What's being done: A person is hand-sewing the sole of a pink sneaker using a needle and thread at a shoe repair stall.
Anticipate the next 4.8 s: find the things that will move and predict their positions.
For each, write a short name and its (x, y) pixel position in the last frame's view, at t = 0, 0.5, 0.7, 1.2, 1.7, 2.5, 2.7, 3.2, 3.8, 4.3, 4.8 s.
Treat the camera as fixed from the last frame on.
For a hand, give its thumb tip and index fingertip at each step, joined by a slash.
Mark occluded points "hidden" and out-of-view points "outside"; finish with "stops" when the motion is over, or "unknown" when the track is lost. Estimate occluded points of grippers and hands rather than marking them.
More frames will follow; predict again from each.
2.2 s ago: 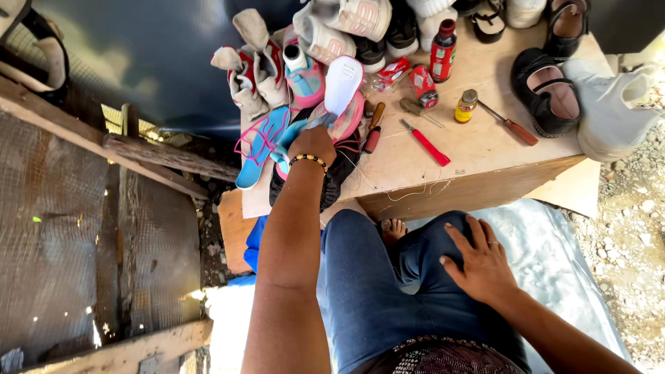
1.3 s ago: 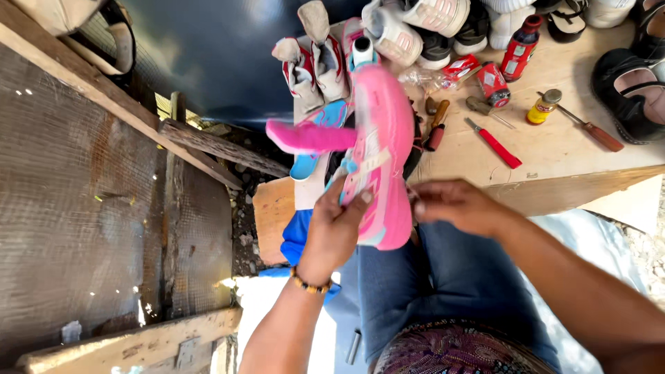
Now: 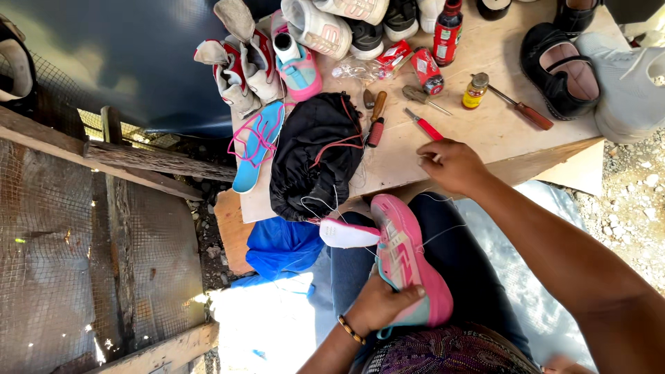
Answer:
sewing awl with dark red handle: (375, 133) (375, 134) (390, 127) (431, 221) (449, 247) (438, 244) (440, 246) (432, 253) (428, 253) (469, 235) (437, 262)
white sewing thread: (441, 233) (441, 233) (441, 233) (441, 233) (441, 233) (423, 239) (423, 246) (358, 260) (353, 244) (434, 231) (434, 229)
left hand: (423, 289)/(411, 293) (412, 285)/(400, 253) (415, 286)/(410, 275) (417, 284)/(408, 265) (381, 265)/(389, 268) (371, 278)/(372, 270) (375, 287)/(378, 276) (363, 267)/(355, 265) (335, 245)/(316, 262) (374, 282)/(370, 259) (407, 292)/(404, 270)
right hand: (423, 161)/(419, 153) (367, 147)/(374, 120) (384, 124)/(392, 120) (427, 226)/(423, 221) (441, 251)/(438, 240) (430, 250)/(425, 233) (435, 246)/(437, 252) (407, 270)/(428, 256) (405, 270)/(423, 262) (469, 242)/(453, 225) (431, 264)/(415, 250)

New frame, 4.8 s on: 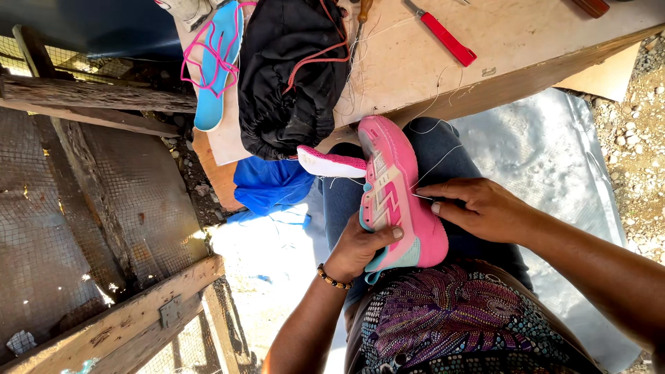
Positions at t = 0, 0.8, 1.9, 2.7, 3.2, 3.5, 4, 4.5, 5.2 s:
sewing awl with dark red handle: (441, 201) (438, 196) (410, 193) (432, 200) (433, 195) (432, 194) (427, 194) (424, 194) (435, 196)
white sewing thread: (439, 162) (439, 162) (439, 162) (342, 214) (338, 214) (325, 211) (337, 192) (338, 192) (434, 170)
left hand: (405, 235)/(402, 210) (405, 233)/(401, 215) (402, 233)/(396, 220) (312, 227)/(309, 232) (294, 225)/(282, 209) (378, 212)/(384, 197) (360, 225)/(364, 221) (400, 207)/(402, 204) (379, 217)/(375, 218)
right hand: (433, 204)/(415, 188) (433, 200)/(415, 193) (412, 195)/(419, 198) (426, 206)/(425, 196) (428, 202)/(426, 189) (427, 200)/(428, 194) (424, 198)/(428, 196) (421, 197)/(421, 199) (437, 198)/(437, 216)

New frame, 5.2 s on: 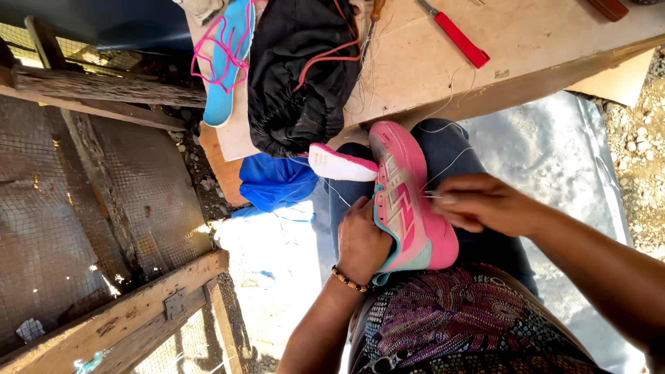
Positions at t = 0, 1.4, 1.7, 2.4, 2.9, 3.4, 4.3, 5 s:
sewing awl with dark red handle: (443, 197) (564, 177) (543, 190) (495, 221) (444, 199) (479, 188) (451, 205) (444, 203)
white sewing thread: (443, 171) (456, 175) (463, 160) (438, 200) (359, 200) (352, 194) (439, 157) (439, 157)
left hand: (386, 217)/(382, 217) (371, 221)/(373, 204) (361, 211)/(361, 209) (366, 225)/(368, 216) (358, 204)/(339, 204) (328, 194)/(307, 190) (410, 235)/(409, 217) (412, 238)/(411, 216)
right hand: (445, 200)/(444, 218) (569, 159)/(548, 140) unknown

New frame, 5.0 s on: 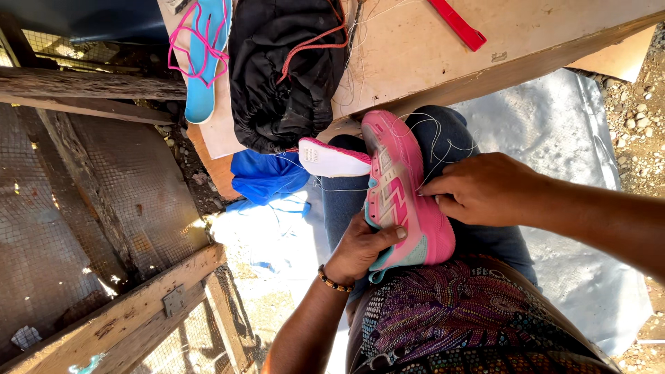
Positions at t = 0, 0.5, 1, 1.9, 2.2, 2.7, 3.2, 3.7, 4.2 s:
sewing awl with dark red handle: (441, 196) (422, 192) (424, 193) (436, 191) (434, 190) (447, 190) (447, 193) (414, 196) (433, 190)
white sewing thread: (436, 151) (436, 151) (436, 151) (332, 195) (330, 198) (349, 221) (329, 206) stops
left hand: (408, 233)/(406, 211) (402, 232)/(400, 213) (403, 233)/(403, 211) (400, 211)/(398, 200) (401, 219)/(399, 210) (335, 235)/(334, 228) (380, 231)/(384, 238) (393, 226)/(407, 223) (403, 215)/(409, 198)
right hand: (437, 199)/(427, 201) (421, 197)/(423, 202) (426, 199)/(418, 188) (433, 197)/(432, 191) (428, 198)/(429, 191) (447, 194)/(437, 186) (448, 200)/(429, 188) (416, 203)/(426, 200) (430, 198)/(440, 188)

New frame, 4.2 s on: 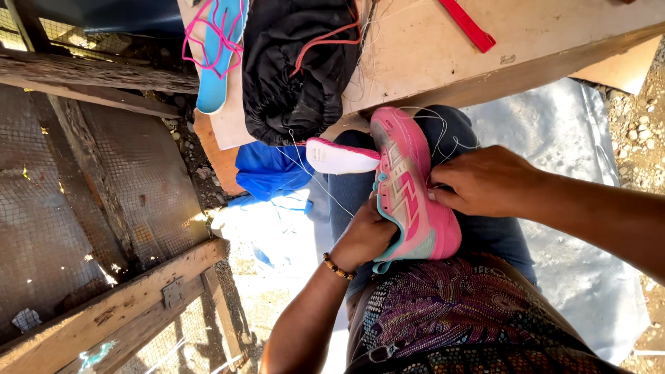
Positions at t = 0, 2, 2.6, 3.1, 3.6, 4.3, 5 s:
sewing awl with dark red handle: (439, 187) hidden (478, 186) (457, 196) (453, 196) (507, 166) (500, 161)
white sewing thread: (335, 197) (464, 166) (452, 188) (444, 192) (364, 185) (453, 179) (452, 179)
left hand: (408, 210)/(414, 194) (324, 241)/(324, 254) (371, 227)/(372, 215) (368, 210)/(364, 200) (358, 188)/(333, 188) (323, 191)/(309, 186) unknown
right hand: (435, 194)/(445, 186) (577, 159)/(578, 153) (476, 191)/(445, 177) (430, 216)/(445, 191) (429, 218)/(447, 199) (476, 175)/(477, 168) (474, 166)/(475, 156)

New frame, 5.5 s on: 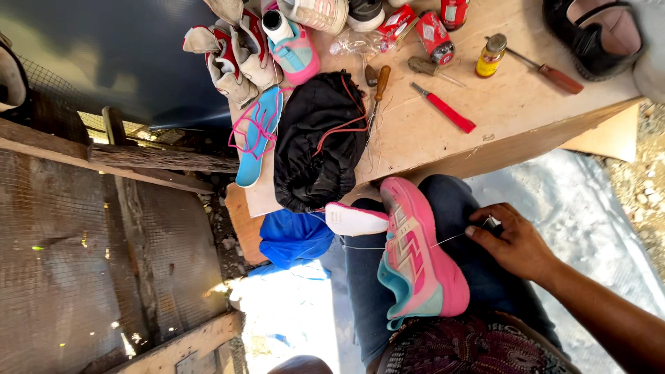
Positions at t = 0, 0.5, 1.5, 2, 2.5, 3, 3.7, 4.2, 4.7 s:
pink and teal sneaker: (418, 251) (411, 254) (406, 231) (405, 229) (407, 229) (406, 232) (417, 252) stops
sewing awl with dark red handle: (492, 223) (473, 274) (452, 250) (452, 248) (443, 245) (430, 245) (437, 248) stops
white sewing thread: (451, 238) (458, 230) (458, 230) (458, 230) (458, 230) (458, 230) (458, 230) (350, 244) (348, 248)
left hand: outside/(310, 343) (401, 285)/(397, 265) (419, 276)/(415, 251) (419, 275)/(415, 254) (423, 274)/(419, 256) (418, 273)/(415, 259) (410, 268)/(399, 241) (362, 284)/(368, 282) (392, 273)/(397, 262)
right hand: (470, 231)/(471, 219) (455, 286)/(450, 263) (445, 252)/(428, 240) (444, 249)/(426, 238) (438, 245)/(431, 252) (428, 249)/(432, 250) (435, 257)/(435, 253) (441, 254)/(441, 247) (441, 253)/(439, 245)

